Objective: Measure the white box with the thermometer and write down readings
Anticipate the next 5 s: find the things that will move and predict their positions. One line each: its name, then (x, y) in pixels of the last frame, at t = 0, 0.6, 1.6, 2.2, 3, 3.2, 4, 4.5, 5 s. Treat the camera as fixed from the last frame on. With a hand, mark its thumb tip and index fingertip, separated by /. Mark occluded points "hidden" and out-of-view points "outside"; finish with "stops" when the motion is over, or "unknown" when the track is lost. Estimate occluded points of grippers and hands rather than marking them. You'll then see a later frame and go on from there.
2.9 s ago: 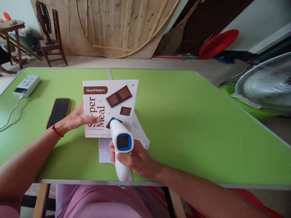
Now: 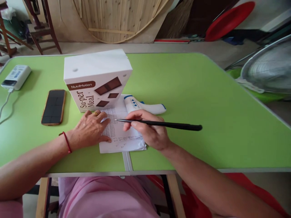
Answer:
black pen: (159, 124) (149, 129) (146, 130) (147, 129) (147, 130) (149, 127) (149, 127) (148, 128) (146, 128)
left hand: (109, 140)/(107, 122) (108, 133)/(109, 128) stops
right hand: (130, 122)/(126, 122) (121, 125)/(125, 128) stops

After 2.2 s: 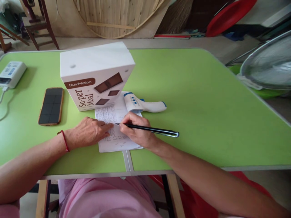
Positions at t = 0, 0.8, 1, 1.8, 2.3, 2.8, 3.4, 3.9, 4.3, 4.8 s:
white NutriMotion Super Meal box: (97, 76) (97, 76) (97, 76) (97, 76) (97, 76) (97, 76) (97, 76) (94, 80) (91, 82) (102, 100)
white and blue infrared thermometer: (142, 105) (142, 105) (142, 105) (142, 105) (142, 105) (142, 105) (142, 105) (136, 104) (137, 104) (130, 105)
black pen: (148, 129) (148, 129) (150, 127) (151, 126) (150, 127) (149, 127) (138, 137) (69, 124) stops
left hand: (106, 133)/(108, 128) (107, 133)/(109, 127) (106, 133)/(109, 127) (106, 133)/(109, 127) (106, 133)/(109, 127) (106, 133)/(108, 127) (104, 122)/(103, 119) (93, 101)/(80, 82) (86, 95)/(76, 84) (92, 104)/(87, 96)
right hand: (120, 124)/(125, 128) (121, 124)/(126, 128) (122, 123)/(127, 127) (123, 122)/(127, 126) (122, 123)/(126, 127) (121, 123)/(126, 127) (122, 121)/(115, 119) (140, 110)/(128, 98) (138, 111)/(137, 101) (116, 117)/(110, 112)

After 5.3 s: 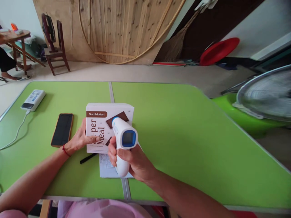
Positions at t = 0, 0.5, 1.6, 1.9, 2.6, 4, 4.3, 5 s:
white NutriMotion Super Meal box: (109, 128) (109, 127) (109, 127) (110, 127) (107, 113) (107, 109) (109, 111) (109, 107)
white and blue infrared thermometer: (124, 143) (124, 142) (124, 143) (125, 143) (140, 133) (144, 134) stops
black pen: (91, 156) (91, 156) (91, 156) (91, 156) (91, 156) (122, 158) (124, 156) (144, 153)
left hand: (101, 138)/(97, 124) (100, 138)/(97, 124) (101, 139)/(100, 128) (100, 143)/(101, 125) (97, 132)/(93, 114) (98, 133)/(92, 113) (99, 132)/(94, 115) (99, 132)/(98, 121)
right hand: (115, 151)/(113, 150) (114, 152)/(113, 154) (113, 153)/(111, 153) (113, 153)/(112, 152) (140, 139)/(136, 129) (111, 162)/(115, 151) (113, 163)/(115, 149) (125, 152)/(126, 152)

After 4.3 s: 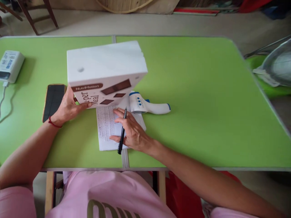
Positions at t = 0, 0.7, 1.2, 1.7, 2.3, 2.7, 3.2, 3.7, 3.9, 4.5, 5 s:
black pen: (123, 131) (149, 127) (148, 131) (148, 132) (149, 131) (150, 131) (153, 130) (152, 131) (154, 131) (151, 131) (164, 141)
left hand: (93, 106)/(87, 86) (94, 106)/(92, 94) stops
right hand: (110, 136)/(112, 124) (123, 125)/(125, 125) (123, 126)/(127, 130) (123, 127)/(127, 131) (124, 125)/(128, 130) (124, 125)/(129, 130) (127, 125)/(131, 129) (126, 125)/(131, 130) (128, 124)/(131, 130) (125, 125)/(130, 130) (132, 125)/(133, 124)

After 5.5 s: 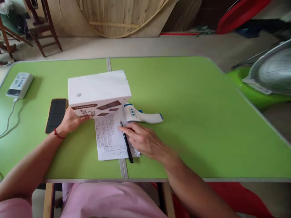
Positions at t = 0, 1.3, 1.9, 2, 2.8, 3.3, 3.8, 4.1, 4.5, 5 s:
white NutriMotion Super Meal box: (99, 95) (105, 126) (103, 126) (104, 127) (106, 126) (104, 127) (94, 98) (98, 103) (100, 102) (100, 102)
white and blue infrared thermometer: (141, 116) hidden (123, 142) (122, 142) (123, 143) (144, 128) (139, 130) (140, 130) (140, 130) (133, 120)
left hand: (94, 117)/(90, 105) (97, 140)/(92, 122) (97, 141)/(94, 124) (97, 141)/(94, 124) (97, 140)/(92, 123) (95, 143)/(89, 123) (89, 124)/(81, 112) (88, 125)/(82, 120) (104, 159)/(106, 147) (110, 169)/(116, 153)

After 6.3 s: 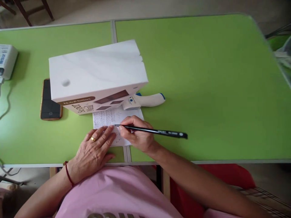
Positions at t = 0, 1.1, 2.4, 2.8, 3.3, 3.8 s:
black pen: (151, 131) (145, 134) (146, 134) (149, 133) stops

